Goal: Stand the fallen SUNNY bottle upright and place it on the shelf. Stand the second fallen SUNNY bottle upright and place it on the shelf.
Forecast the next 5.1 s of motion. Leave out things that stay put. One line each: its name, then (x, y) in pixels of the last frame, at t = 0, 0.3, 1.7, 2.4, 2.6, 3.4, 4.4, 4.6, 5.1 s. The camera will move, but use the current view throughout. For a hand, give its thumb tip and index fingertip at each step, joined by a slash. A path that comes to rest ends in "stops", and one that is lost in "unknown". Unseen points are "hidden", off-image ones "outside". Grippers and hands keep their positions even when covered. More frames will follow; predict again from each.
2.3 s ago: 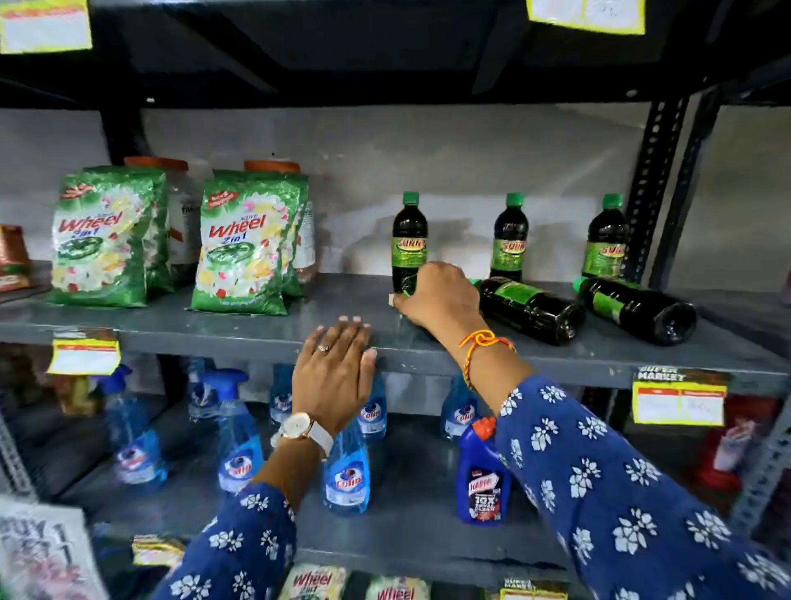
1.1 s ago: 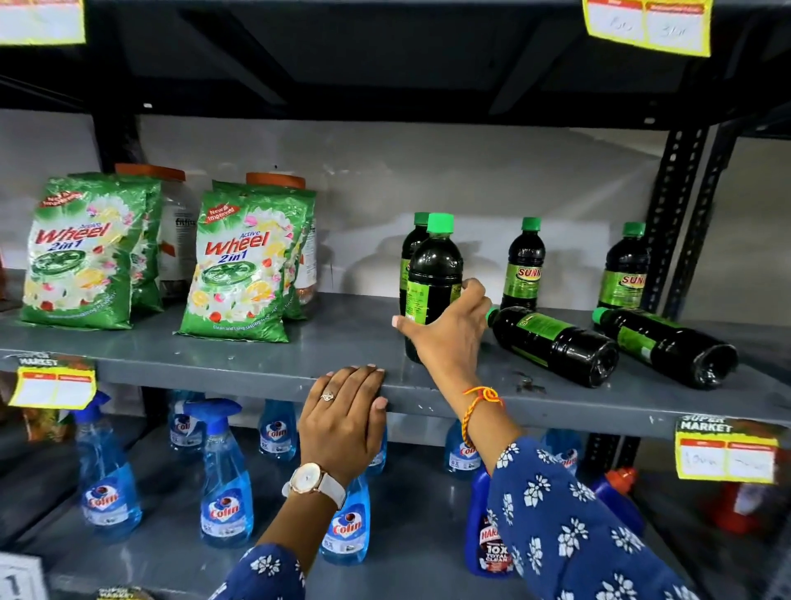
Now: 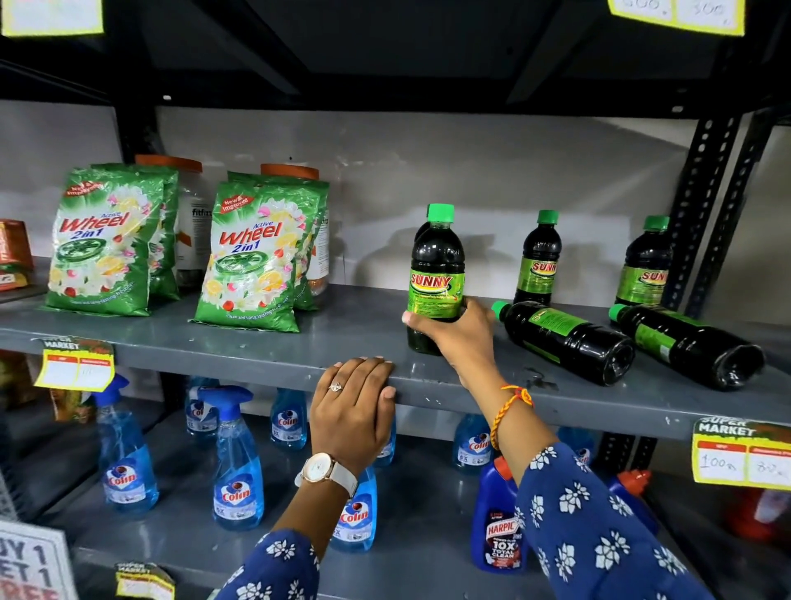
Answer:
dark SUNNY bottle with green cap: (565, 340) (565, 340) (547, 329) (578, 294) (572, 294) (576, 293) (571, 294) (584, 302) (598, 307)
left hand: (386, 378)/(385, 362) (385, 379)/(384, 361) (544, 404)/(528, 381) (540, 396)/(530, 378) stops
right hand: (403, 316)/(437, 305) (415, 322)/(431, 310) (524, 339)/(560, 311) (558, 301)/(591, 292) (540, 317)/(591, 303) (547, 323)/(602, 299) (549, 340)/(569, 316) (561, 352)/(574, 330) (577, 361)/(588, 338)

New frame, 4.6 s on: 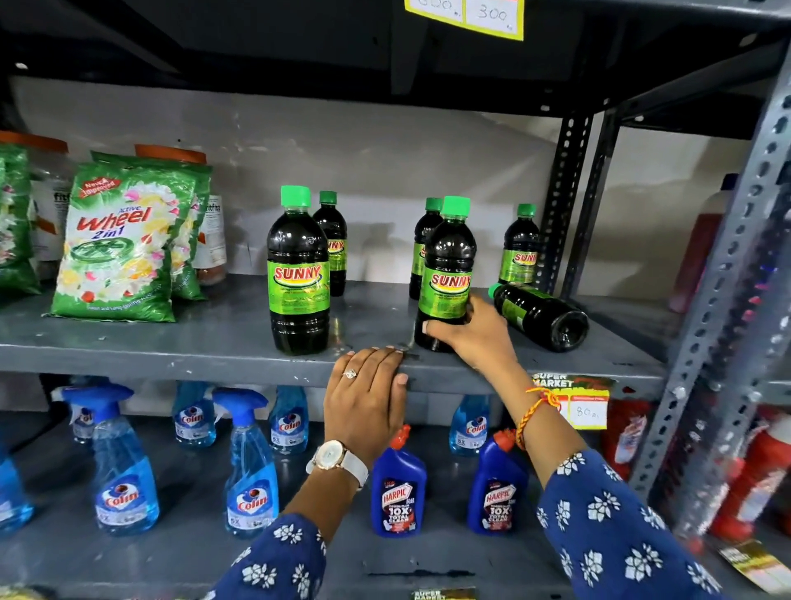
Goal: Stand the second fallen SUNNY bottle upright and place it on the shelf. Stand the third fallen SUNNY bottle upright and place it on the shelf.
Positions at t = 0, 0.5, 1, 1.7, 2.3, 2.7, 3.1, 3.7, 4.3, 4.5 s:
dark SUNNY bottle with green cap: (539, 315) (539, 315) (531, 315) (543, 276) (546, 280) (552, 280) (554, 279) (555, 281) (568, 289) (569, 289)
left hand: (397, 368)/(396, 352) (395, 370)/(394, 355) (535, 386)/(527, 363) (548, 379)/(533, 363) (547, 378)/(534, 363) (549, 378)/(535, 365) (548, 379)/(534, 366) stops
right hand: (423, 326)/(437, 306) (431, 333)/(442, 312) (525, 282)/(541, 277) (528, 279)/(558, 270) (535, 307)/(552, 294) (541, 307)/(571, 292) (536, 306)/(571, 284) (535, 316)/(554, 289) (549, 326)/(564, 300) (550, 325)/(567, 299)

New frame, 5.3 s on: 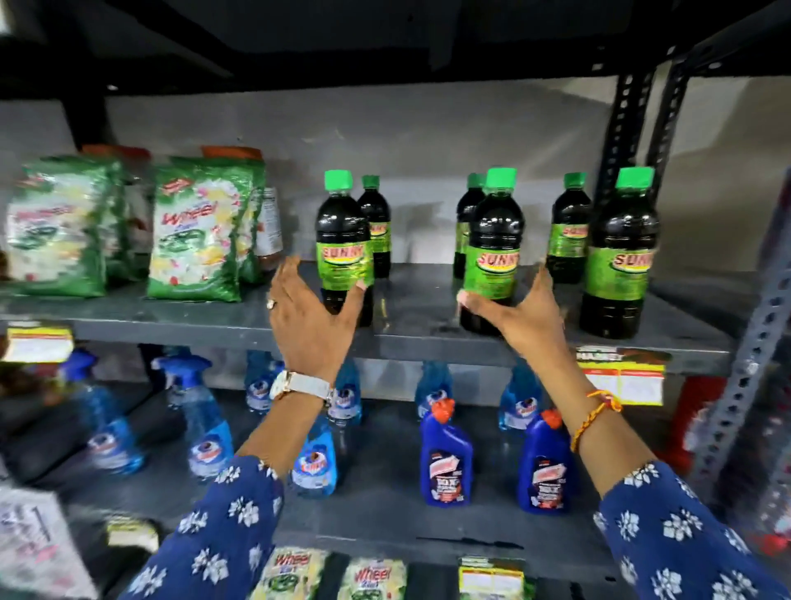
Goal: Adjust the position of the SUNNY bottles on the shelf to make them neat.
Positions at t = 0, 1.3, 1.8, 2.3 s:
left hand: (355, 286)/(294, 266) (379, 309)/(299, 274) (521, 316)/(432, 282) (510, 313)/(461, 300)
right hand: (459, 294)/(529, 261) (471, 314)/(528, 278) (586, 328)/(623, 294) (594, 327)/(617, 304)

